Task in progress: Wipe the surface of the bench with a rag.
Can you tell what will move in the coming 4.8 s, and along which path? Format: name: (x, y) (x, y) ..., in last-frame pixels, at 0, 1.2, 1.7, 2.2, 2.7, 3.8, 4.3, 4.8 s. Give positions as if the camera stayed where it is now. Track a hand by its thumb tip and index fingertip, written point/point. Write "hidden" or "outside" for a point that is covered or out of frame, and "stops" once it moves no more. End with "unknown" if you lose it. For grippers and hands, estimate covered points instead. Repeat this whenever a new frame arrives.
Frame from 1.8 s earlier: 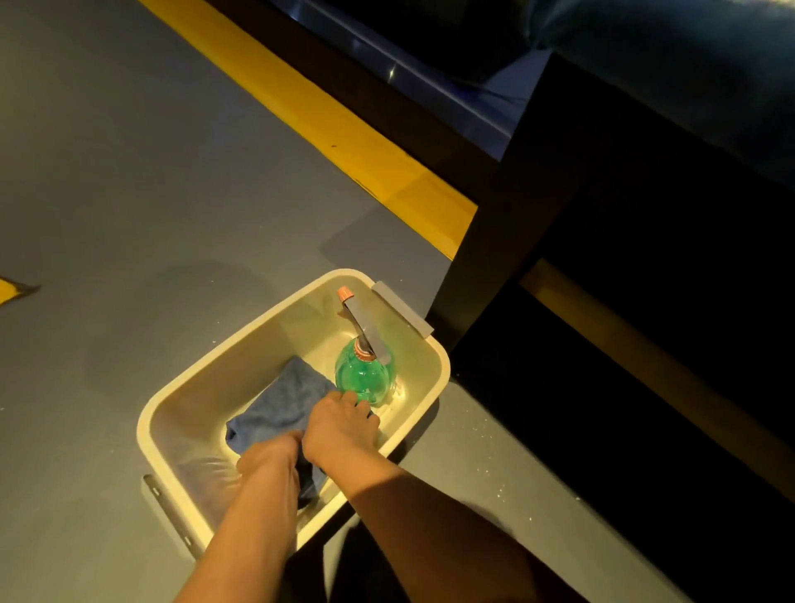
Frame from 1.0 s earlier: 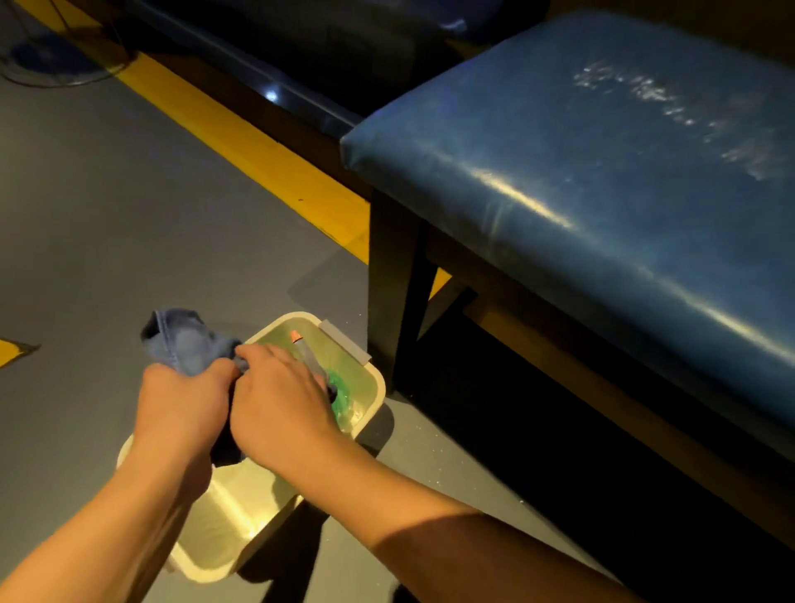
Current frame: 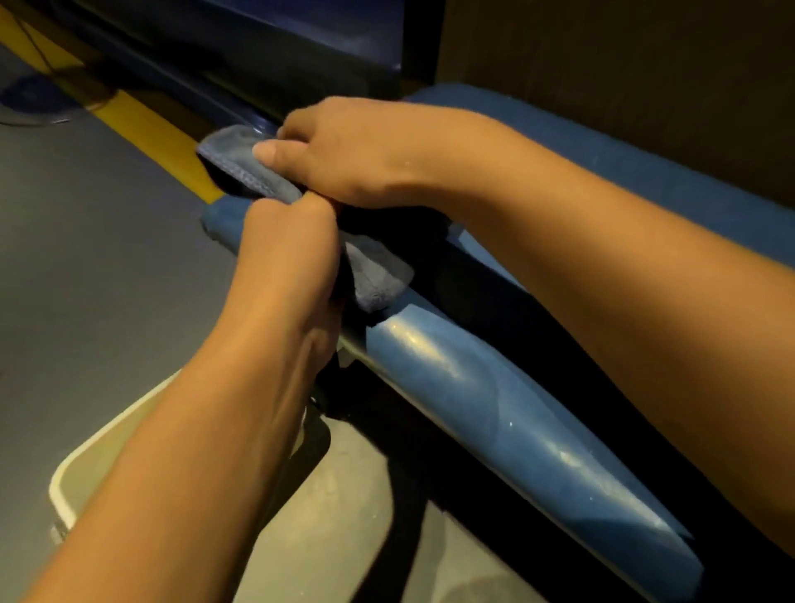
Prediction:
blue-gray rag: (311, 211) (423, 128) (470, 171) (427, 236) (519, 191) (598, 288) hidden hidden
left hand: (338, 230)/(354, 242) (362, 273)/(283, 229) (356, 278)/(282, 237) (342, 296)/(264, 247) (407, 328)/(303, 277) (403, 328)/(322, 275) unknown
right hand: (257, 139)/(282, 151) (379, 94)/(399, 88) (416, 129)/(434, 100) (343, 255)/(323, 185) (456, 170)/(457, 126) (510, 241)/(504, 204) unknown

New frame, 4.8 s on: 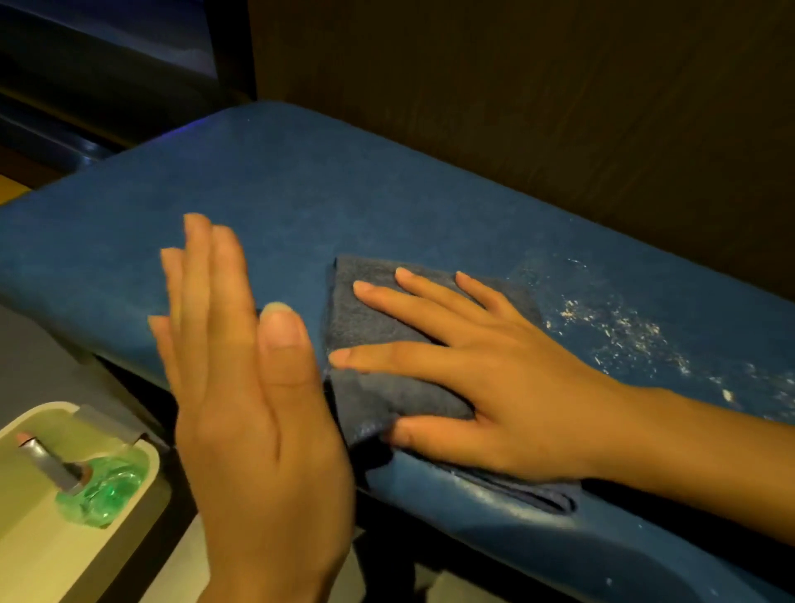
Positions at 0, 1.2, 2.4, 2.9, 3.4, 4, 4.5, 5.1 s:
blue-gray rag: hidden (556, 242) (573, 453) (643, 472) (577, 321) (649, 273) (678, 330) (748, 496)

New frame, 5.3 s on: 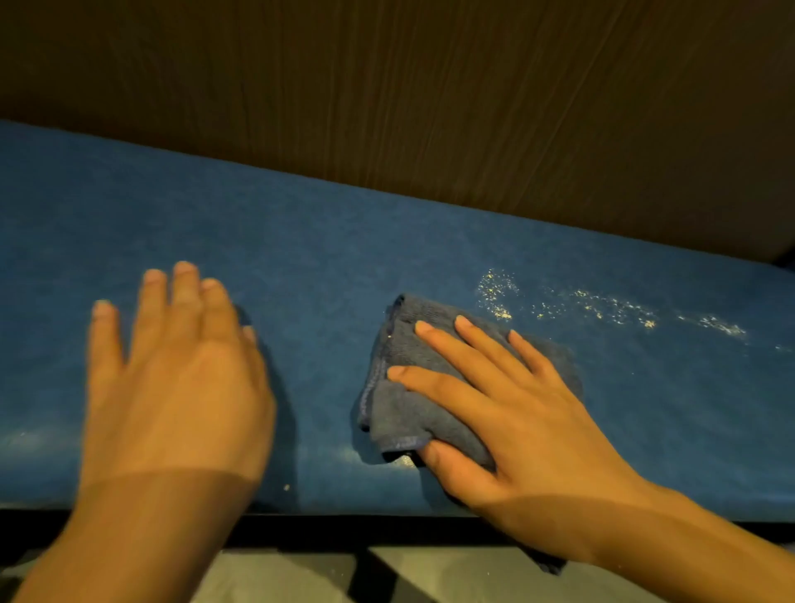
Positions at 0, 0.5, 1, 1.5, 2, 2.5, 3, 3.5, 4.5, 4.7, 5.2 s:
blue-gray rag: (460, 398) (486, 344) (443, 243) (499, 238) (484, 313) (565, 358) (565, 358) (561, 295) (550, 241) (555, 245) (606, 313)
left hand: (227, 322)/(191, 300) (381, 327)/(345, 306) (382, 328)/(343, 298) (377, 329)/(340, 300) (380, 329)/(341, 303) (382, 336)/(350, 316) (459, 332)/(415, 314) (528, 307)/(479, 259) (595, 323)/(532, 279) (596, 321)/(533, 279) (541, 328)/(526, 265)
right hand: (418, 445)/(386, 369) (433, 338)/(410, 288) (400, 225)/(406, 216) (456, 222)/(455, 209) (429, 307)/(425, 275) (525, 351)/(504, 307) (526, 346)/(506, 302) (526, 281)/(510, 249) (525, 222)/(522, 210) (527, 227)/(519, 213) (569, 310)/(547, 279)

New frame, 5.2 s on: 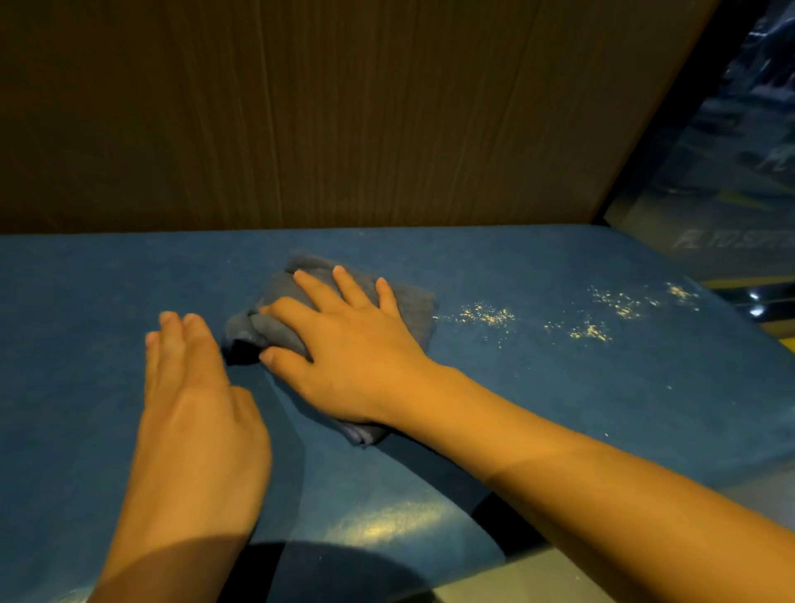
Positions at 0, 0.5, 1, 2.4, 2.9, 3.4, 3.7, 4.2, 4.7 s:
blue-gray rag: (335, 336) (473, 413) (460, 373) (490, 283) (611, 404) (641, 371) (573, 311) (548, 252) (571, 252)
left hand: (215, 384)/(191, 305) (347, 347)/(316, 293) (363, 377)/(324, 336) (457, 410)/(406, 382) (486, 363)/(447, 293) (584, 382)/(494, 309) (536, 413)/(462, 382) (569, 383)/(483, 375) (563, 385)/(482, 386)
right hand: (262, 348)/(259, 309) (425, 454)/(392, 386) (400, 376)/(378, 328) (445, 277)/(443, 254) (576, 425)/(539, 363) (590, 362)/(566, 317) (527, 293)/(519, 265) (519, 234)/(524, 224) (537, 240)/(540, 227)

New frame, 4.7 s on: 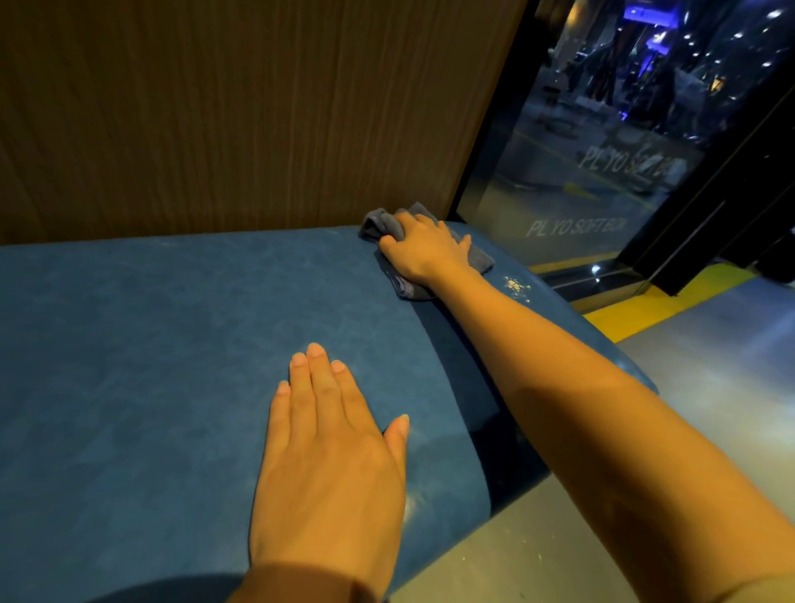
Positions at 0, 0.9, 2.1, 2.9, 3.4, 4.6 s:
blue-gray rag: (420, 251) (587, 377) (463, 240) (551, 360) (534, 379) (414, 330)
left hand: (392, 408)/(322, 414) (488, 382)/(420, 313) (469, 376)/(400, 397) (397, 406)/(347, 322) (372, 434)/(325, 327) (357, 443)/(290, 319)
right hand: (384, 240)/(391, 225) (562, 382)/(536, 331) (426, 223)/(430, 217) (512, 345)/(508, 316) (470, 333)/(488, 322) (361, 338)/(352, 299)

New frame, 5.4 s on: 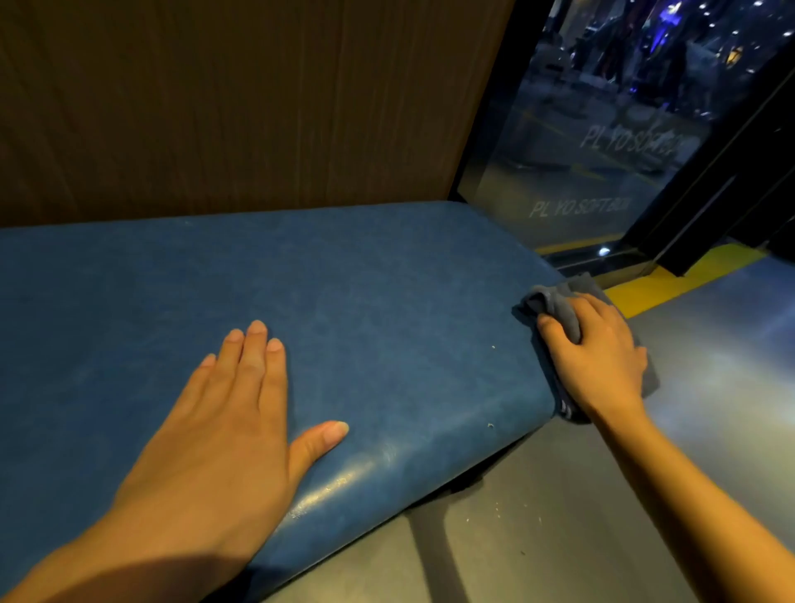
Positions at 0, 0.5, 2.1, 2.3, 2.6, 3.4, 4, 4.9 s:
blue-gray rag: (584, 346) (468, 393) outside outside hidden outside hidden hidden
left hand: (313, 452)/(266, 329) (213, 560)/(178, 404) unknown
right hand: (545, 311)/(547, 305) (396, 378)/(398, 358) outside unknown

